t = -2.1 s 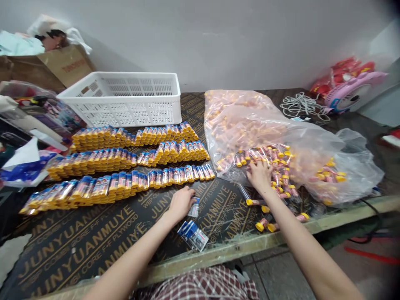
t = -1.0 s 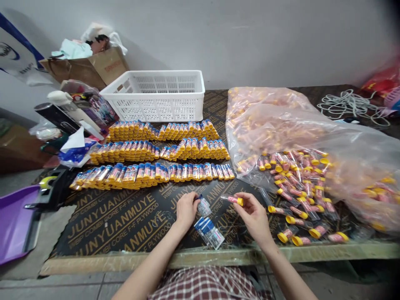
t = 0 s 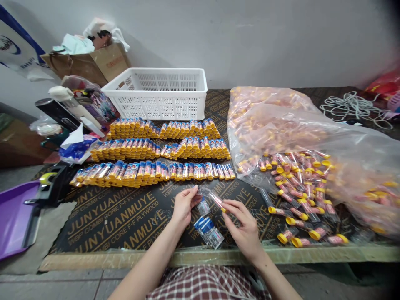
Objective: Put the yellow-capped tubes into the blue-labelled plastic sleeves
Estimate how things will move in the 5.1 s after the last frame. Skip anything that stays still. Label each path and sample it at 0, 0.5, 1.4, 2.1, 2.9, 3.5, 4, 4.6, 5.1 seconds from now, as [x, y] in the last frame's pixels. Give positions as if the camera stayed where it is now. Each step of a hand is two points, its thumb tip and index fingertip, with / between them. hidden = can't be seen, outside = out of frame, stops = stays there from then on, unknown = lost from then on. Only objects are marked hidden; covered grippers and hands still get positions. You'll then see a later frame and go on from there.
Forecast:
yellow-capped pink tube: [218, 203] [216, 210] [221, 218] [217, 169] hidden hidden hidden hidden hidden
blue-labelled plastic sleeve: [202, 193] [212, 203] [218, 213] [216, 167] hidden hidden hidden hidden hidden
yellow-capped pink tube: hidden hidden hidden hidden [269, 165] [216, 201] [214, 208] [218, 216] [219, 205]
blue-labelled plastic sleeve: [203, 208] hidden hidden [204, 207] [204, 194] [202, 193] [210, 201] [217, 210] [218, 201]
left hand: [200, 186]/[198, 192] [217, 201]/[214, 200] [225, 212]/[223, 211] [200, 200]/[198, 200] [202, 190]/[199, 191] [199, 186]/[197, 191] [216, 202]/[214, 198] [221, 210]/[221, 210] [216, 206]/[214, 206]
right hand: [226, 214]/[220, 205] [226, 217]/[223, 198] [225, 229]/[221, 197] [215, 174]/[211, 156] [266, 167]/[268, 167] [225, 211]/[223, 202] [222, 216]/[221, 194] [224, 227]/[219, 195] [225, 211]/[222, 183]

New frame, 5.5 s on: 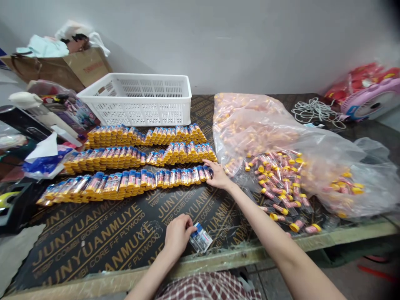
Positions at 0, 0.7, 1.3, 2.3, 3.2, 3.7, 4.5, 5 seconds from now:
yellow-capped pink tube: hidden [265, 168] [219, 200] [207, 204] [204, 220] [205, 215] hidden hidden
blue-labelled plastic sleeve: [196, 230] [196, 229] [197, 226] [189, 199] [202, 216] [203, 211] hidden hidden
blue-labelled plastic sleeve: hidden hidden hidden hidden hidden hidden [195, 227] [194, 219]
left hand: [194, 228]/[192, 230] [193, 227]/[192, 231] [194, 224]/[191, 224] [185, 194]/[184, 200] [207, 216]/[207, 216] [204, 213]/[203, 212] [190, 224]/[190, 231] [193, 218]/[187, 219]
right hand: [209, 179]/[202, 161] [262, 170]/[262, 166] [225, 203]/[224, 198] [216, 216]/[210, 206] [210, 231]/[202, 199] [212, 221]/[206, 192] [257, 172]/[255, 165] [256, 174]/[256, 171]

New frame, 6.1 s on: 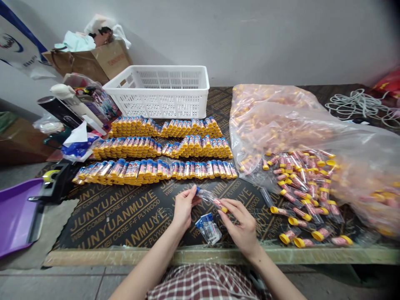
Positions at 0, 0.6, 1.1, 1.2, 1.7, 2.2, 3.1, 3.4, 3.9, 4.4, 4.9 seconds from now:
yellow-capped pink tube: [217, 203] [216, 216] [217, 216] [217, 215] [237, 171] hidden hidden hidden hidden hidden hidden
blue-labelled plastic sleeve: [203, 194] [215, 210] [215, 210] [215, 210] [236, 168] hidden hidden hidden hidden hidden hidden
yellow-capped pink tube: hidden hidden hidden hidden hidden [256, 162] [254, 189] [227, 194] [216, 194] [210, 206] [216, 213]
blue-labelled plastic sleeve: hidden hidden hidden hidden [208, 220] [208, 220] [203, 206] [199, 186] [201, 187] [206, 198] [214, 207]
left hand: [199, 187]/[200, 192] [220, 210]/[219, 207] [222, 212]/[220, 209] [222, 212]/[220, 209] [211, 220]/[205, 218] [203, 217]/[205, 221] [203, 206]/[196, 206] [200, 187]/[197, 186] [196, 183]/[196, 188] [212, 198]/[210, 195] [219, 206]/[219, 208]
right hand: [224, 212]/[219, 201] [222, 226]/[215, 195] [223, 227]/[216, 195] [223, 227]/[216, 196] [238, 180]/[234, 157] [253, 166]/[250, 153] [260, 194]/[256, 188] [235, 203]/[233, 193] [226, 207]/[222, 196] [218, 214]/[215, 192] [221, 224]/[215, 193]

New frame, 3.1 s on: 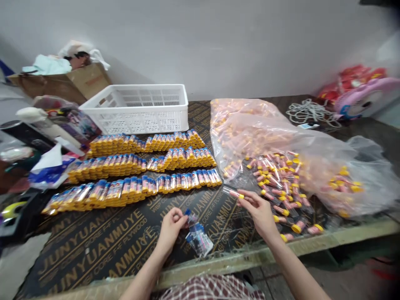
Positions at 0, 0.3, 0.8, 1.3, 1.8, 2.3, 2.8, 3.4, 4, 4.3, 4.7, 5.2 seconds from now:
yellow-capped pink tube: [234, 193] [210, 201] [200, 203] [195, 216] [201, 222] [199, 219] [211, 175] hidden hidden hidden hidden hidden
blue-labelled plastic sleeve: [190, 217] [184, 198] [186, 199] [191, 209] [199, 217] [197, 215] [210, 173] hidden hidden hidden hidden hidden
yellow-capped pink tube: hidden hidden hidden hidden hidden hidden hidden [250, 169] [220, 203] [215, 201] [205, 202] [197, 204]
blue-labelled plastic sleeve: hidden hidden hidden hidden hidden hidden [197, 233] [196, 233] [190, 205] [186, 215] [181, 202] [183, 201]
left hand: [189, 217]/[183, 219] [185, 198]/[183, 198] [180, 195]/[181, 200] [195, 208]/[195, 205] [202, 215]/[204, 217] [199, 212]/[201, 214] [193, 231]/[191, 234] [191, 226]/[187, 229] [188, 205]/[186, 208] [181, 210]/[183, 210] [180, 199]/[177, 200] [177, 197]/[178, 203]
right hand: [239, 198]/[236, 192] [217, 210]/[216, 200] [210, 215]/[205, 205] [204, 223]/[198, 202] [208, 233]/[198, 202] [208, 226]/[199, 196] [211, 180]/[205, 162] [250, 175]/[247, 173] [214, 203]/[216, 200] [216, 204]/[215, 197] [213, 210]/[208, 202] [207, 215]/[200, 207]

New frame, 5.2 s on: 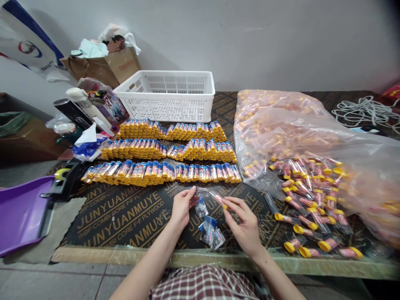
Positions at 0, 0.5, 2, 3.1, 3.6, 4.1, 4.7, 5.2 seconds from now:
yellow-capped pink tube: [217, 198] [211, 209] [224, 170] hidden hidden hidden hidden hidden
blue-labelled plastic sleeve: [202, 193] [207, 201] [224, 168] hidden hidden hidden hidden hidden
yellow-capped pink tube: hidden hidden hidden hidden [256, 192] [262, 201] [226, 196] [212, 202]
blue-labelled plastic sleeve: [201, 210] hidden [202, 209] [200, 199] [193, 198] [198, 194] [201, 191] [203, 194]
left hand: [197, 188]/[196, 193] [208, 195]/[207, 198] [203, 208]/[201, 204] [208, 205]/[199, 191] [202, 202]/[198, 200] [204, 194]/[200, 195] [199, 187]/[198, 191] [200, 188]/[199, 190]
right hand: [227, 211]/[220, 201] [219, 219]/[213, 205] [226, 176]/[219, 155] unknown

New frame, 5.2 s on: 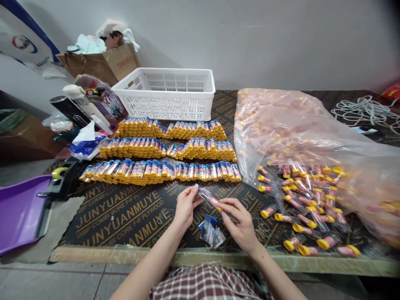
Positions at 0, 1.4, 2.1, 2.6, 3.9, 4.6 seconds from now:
yellow-capped pink tube: [212, 201] [221, 181] hidden hidden hidden hidden
blue-labelled plastic sleeve: [204, 193] [220, 178] hidden hidden hidden hidden
yellow-capped pink tube: [266, 188] [266, 188] [266, 190] [259, 185] [212, 208] [218, 216]
blue-labelled plastic sleeve: hidden [211, 223] [209, 220] [200, 198] [207, 201] [215, 211]
left hand: [200, 187]/[199, 189] [216, 211]/[212, 206] [205, 212]/[205, 212] [201, 194]/[197, 195] [212, 200]/[207, 196] [221, 211]/[219, 209]
right hand: [225, 212]/[216, 205] [224, 192]/[218, 168] [268, 189]/[260, 186] [255, 191]/[251, 184] [222, 216]/[217, 199] [223, 226]/[215, 197]

